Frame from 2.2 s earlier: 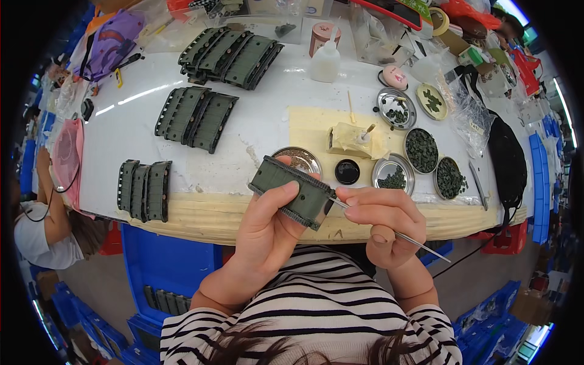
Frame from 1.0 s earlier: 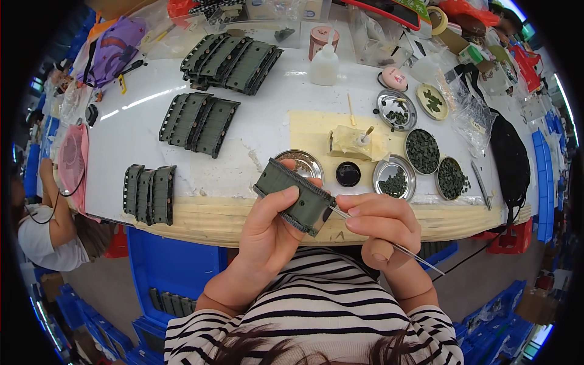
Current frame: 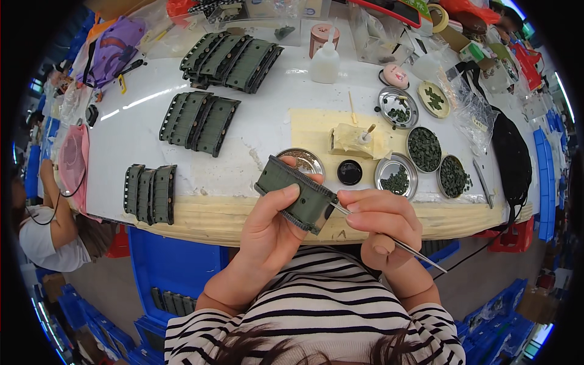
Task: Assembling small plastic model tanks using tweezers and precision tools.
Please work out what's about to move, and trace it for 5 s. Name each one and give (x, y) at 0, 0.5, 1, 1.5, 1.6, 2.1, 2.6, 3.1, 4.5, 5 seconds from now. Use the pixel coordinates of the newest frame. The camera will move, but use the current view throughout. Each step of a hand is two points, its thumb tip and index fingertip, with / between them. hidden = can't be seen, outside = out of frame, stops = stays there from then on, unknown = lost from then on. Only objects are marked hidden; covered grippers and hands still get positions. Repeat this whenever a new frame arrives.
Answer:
green model tank hull: (296, 193) (299, 194) (297, 194) (286, 179) (279, 180) (283, 176) (285, 178) (284, 178) (273, 182) (275, 188)
metal tweezers: (390, 238) (383, 243) (381, 246) (384, 248) (380, 255) (355, 258) (352, 254) (352, 253) (390, 259) (374, 257)
left hand: (287, 190)/(288, 160) (290, 190)/(296, 161) (289, 190)/(292, 160) (252, 155)/(281, 135) (224, 158)/(272, 138) (226, 145)/(284, 157) (235, 146)/(288, 161) (236, 147)/(283, 161) (243, 175)/(249, 121) (264, 192)/(250, 125)
right hand: (358, 241)/(351, 216) (352, 262)/(350, 220) (351, 249)/(348, 218) (350, 273)/(344, 226) (338, 273)/(339, 235) (314, 242)/(313, 220) (323, 226)/(313, 211) (321, 228)/(315, 208) (349, 267)/(348, 232) (332, 259)/(336, 230)

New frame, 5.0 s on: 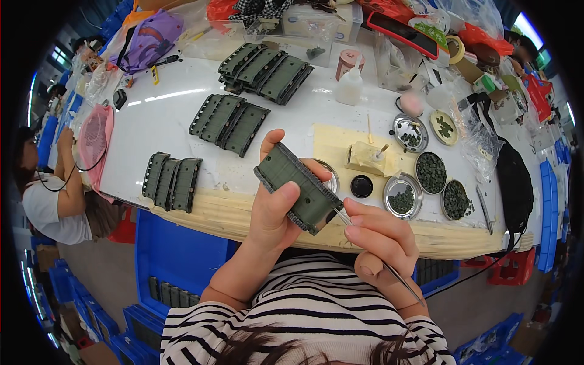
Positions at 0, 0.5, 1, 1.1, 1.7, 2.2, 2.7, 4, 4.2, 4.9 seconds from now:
green model tank hull: (297, 188) (298, 189) (301, 191) (301, 192) (304, 190) (304, 190) (304, 189) (297, 163) (296, 170) (275, 178)
metal tweezers: (379, 255) (375, 253) (373, 253) (373, 254) (371, 256) (373, 252) (373, 252) (397, 196) (393, 191) (381, 232)
right hand: (340, 256)/(348, 227) (339, 256)/(346, 227) (344, 243)/(347, 227) (345, 242)/(347, 227) (338, 256)/(346, 225) (337, 269)/(348, 227) (334, 266)/(348, 226) (406, 188)/(371, 180) (406, 182)/(368, 177) (353, 226)/(350, 207)

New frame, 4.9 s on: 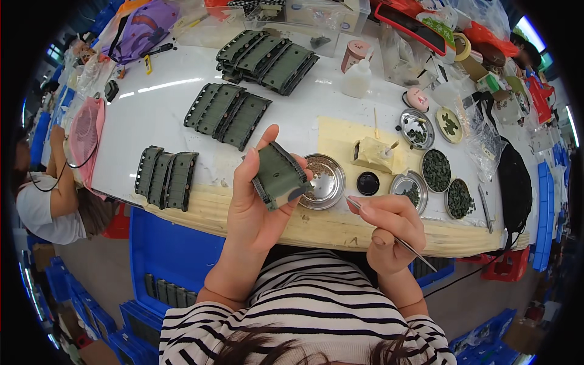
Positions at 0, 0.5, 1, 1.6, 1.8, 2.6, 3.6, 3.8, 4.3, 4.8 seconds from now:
green model tank hull: (278, 175) (262, 165) (260, 162) (329, 202) (331, 203) (332, 200) (315, 180) (313, 180) (302, 185) (302, 182)
metal tweezers: (392, 235) (368, 202) (358, 200) (394, 202) (389, 240) (359, 259) (419, 203) (411, 203) (407, 202) (405, 205)
left hand: (238, 151)/(277, 128) (262, 159)/(260, 131) (266, 163)/(260, 133) (322, 181)/(331, 203) (323, 179)/(332, 206) (323, 181)/(335, 205) (318, 191)/(300, 135) (312, 194)/(311, 145) (301, 185)/(298, 153) (288, 172)/(305, 152)
right hand: (363, 227)/(361, 208) (339, 198)/(340, 188) (329, 194)/(332, 185) (365, 198)/(351, 191) (347, 239)/(351, 210) (329, 247)/(338, 220) (401, 189)/(389, 188) (391, 188)/(386, 185) (385, 188)/(383, 184) (383, 188)/(382, 186)

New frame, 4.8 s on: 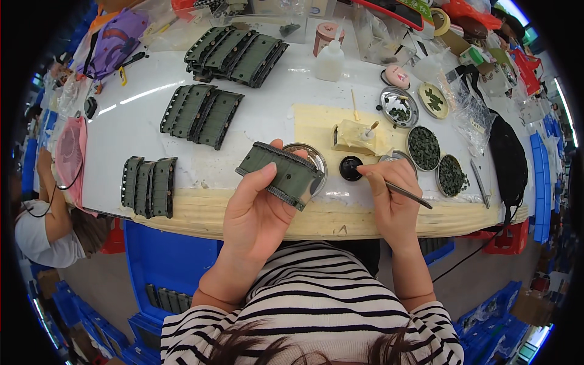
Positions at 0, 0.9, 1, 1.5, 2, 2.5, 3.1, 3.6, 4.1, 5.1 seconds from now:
green model tank hull: (279, 175) (298, 175) (298, 175) (299, 175) (302, 177) (303, 177) (294, 167) (303, 154) (306, 152) (330, 214)
metal tweezers: (393, 187) (392, 228) (391, 227) (385, 233) (376, 254) (394, 250) (416, 246) (398, 267) (396, 266) (413, 218)
left hand: (263, 167)/(280, 144) (290, 169)/(298, 145) unknown
right hand: (368, 172)/(367, 170) (370, 218)/(349, 207) (370, 219)/(349, 205) (356, 220)/(345, 209) (348, 268)/(339, 227) unknown

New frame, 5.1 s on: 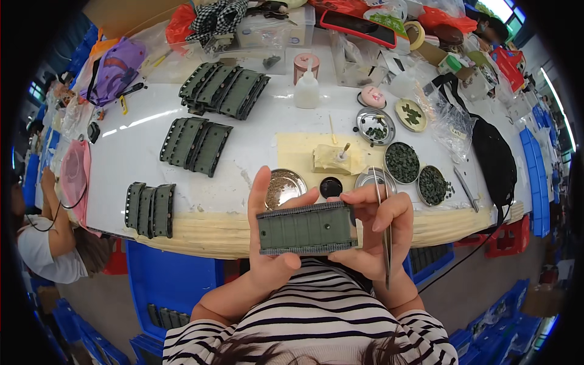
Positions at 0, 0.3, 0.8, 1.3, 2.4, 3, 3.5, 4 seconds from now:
green model tank hull: (306, 229) (329, 266) (314, 234) (310, 228) (318, 231) (316, 231) (316, 230) (313, 224)
metal tweezers: (384, 228) (377, 241) (423, 175) (420, 174) (397, 239) (362, 260) (379, 252) (383, 251)
left hand: (294, 263)/(263, 174) (313, 280)/(338, 243) (316, 243)/(327, 210) (314, 235)/(320, 205) (320, 244)/(325, 218) (320, 242)/(310, 223) (313, 242)/(314, 216) (314, 236)/(314, 210)
right hand: (328, 260)/(374, 222) (348, 286)/(374, 249) (424, 164)/(422, 156) (415, 163)/(418, 156) (351, 216)/(356, 208) (348, 219)/(346, 200) (348, 217)/(346, 202) (366, 205)/(366, 187)

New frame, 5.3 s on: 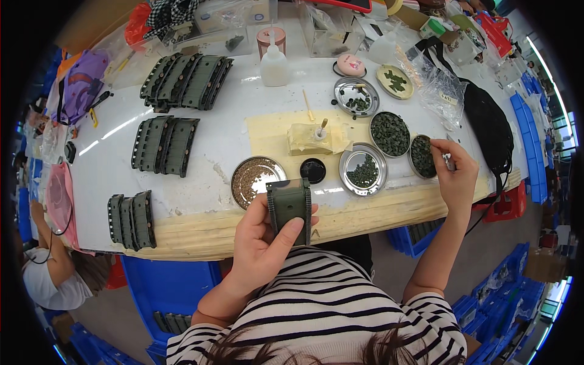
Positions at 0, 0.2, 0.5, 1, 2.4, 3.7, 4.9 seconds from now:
green model tank hull: (289, 212) (289, 212) (288, 212) (285, 209) (296, 224) (280, 214) (283, 225)
metal tweezers: (449, 162) (449, 163) (450, 162) (387, 199) (347, 260) (376, 159) (375, 191)
small brown-handled glue applicator: (323, 125) (323, 125) (323, 125) (323, 125) (323, 125) (323, 125) (317, 175)
left hand: (297, 223)/(296, 193) (297, 222)/(296, 194) (296, 222)/(295, 194) (288, 214)/(287, 177) (303, 227)/(295, 179) (268, 222)/(291, 185) (252, 183)/(306, 187)
right hand: (436, 151)/(437, 142) (436, 152)/(435, 141) (436, 150)/(435, 141) (340, 197)/(337, 185) (318, 216)/(310, 194) (347, 134)/(347, 119) (336, 167)/(327, 157)

